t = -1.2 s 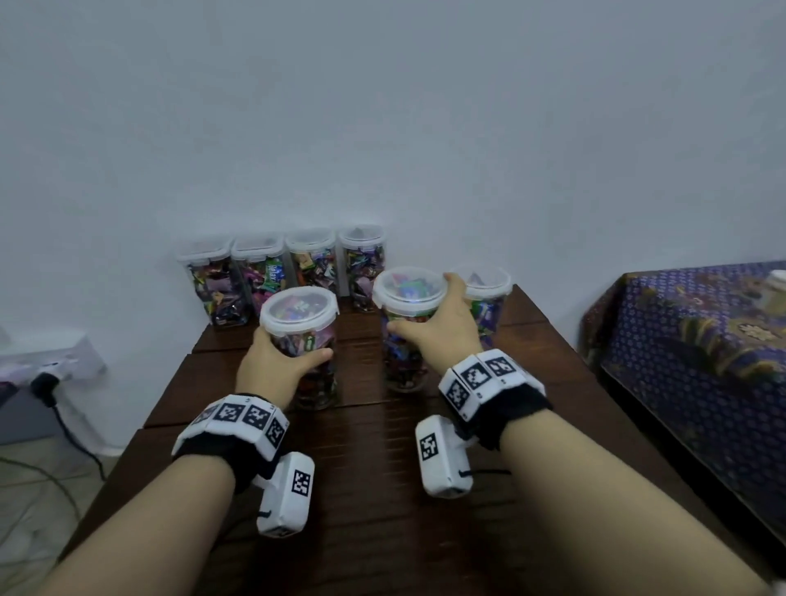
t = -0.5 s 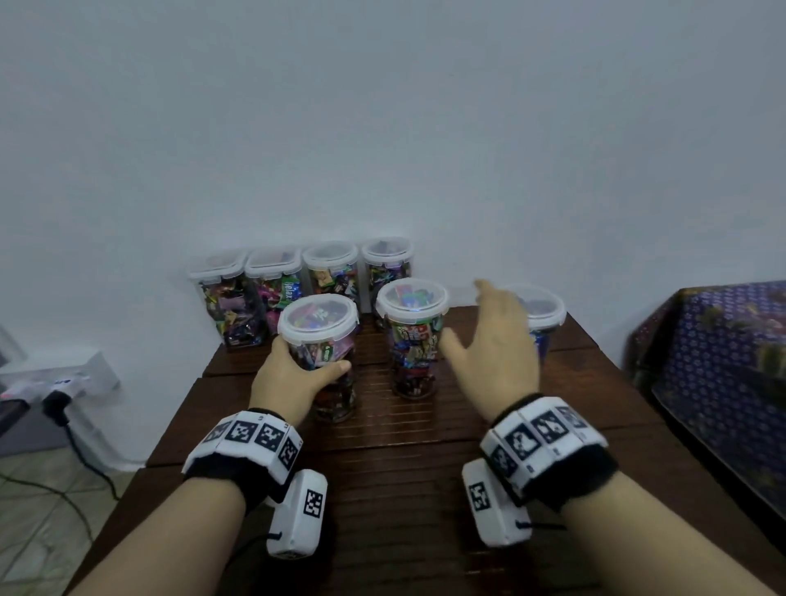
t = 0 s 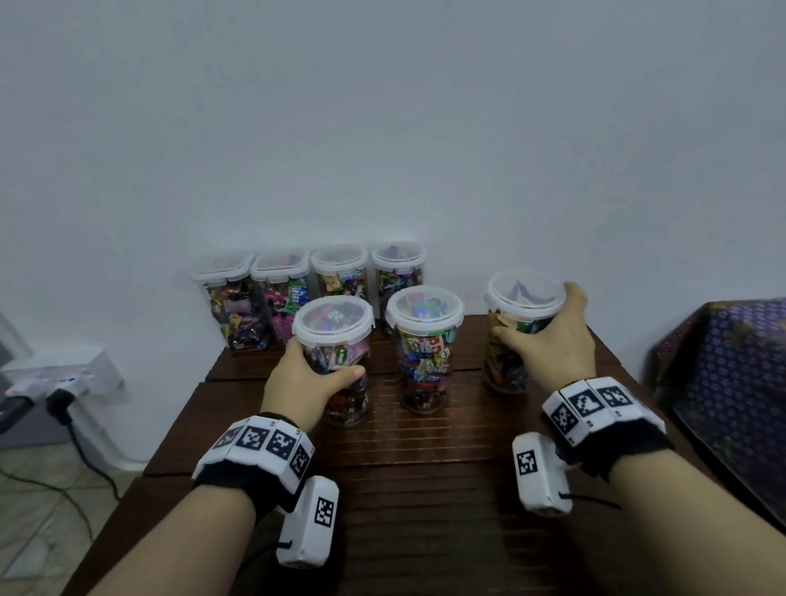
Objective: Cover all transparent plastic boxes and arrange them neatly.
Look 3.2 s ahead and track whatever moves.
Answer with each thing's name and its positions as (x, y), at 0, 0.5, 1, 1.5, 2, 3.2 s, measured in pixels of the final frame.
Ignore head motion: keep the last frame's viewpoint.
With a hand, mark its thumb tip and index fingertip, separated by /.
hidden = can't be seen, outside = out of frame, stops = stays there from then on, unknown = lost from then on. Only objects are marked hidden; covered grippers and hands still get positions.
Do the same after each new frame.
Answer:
round clear candy container with white lid: (338, 356) (345, 348) (346, 347) (346, 347) (346, 347) (596, 306)
round clear candy container with white lid: (425, 349) (425, 349) (425, 349) (463, 340) (518, 292) (516, 293)
round clear candy container with white lid: (518, 331) (454, 281) stops
left hand: (361, 364)/(316, 329) (368, 356)/(325, 317) (368, 355)/(325, 319) (367, 356)/(326, 320) (367, 357)/(327, 318) (486, 393)/(446, 343)
right hand: (496, 327)/(557, 281) (437, 281)/(481, 254) (450, 388)/(453, 316) (454, 364)/(478, 313) (502, 300)/(541, 279) (573, 320)/(623, 295)

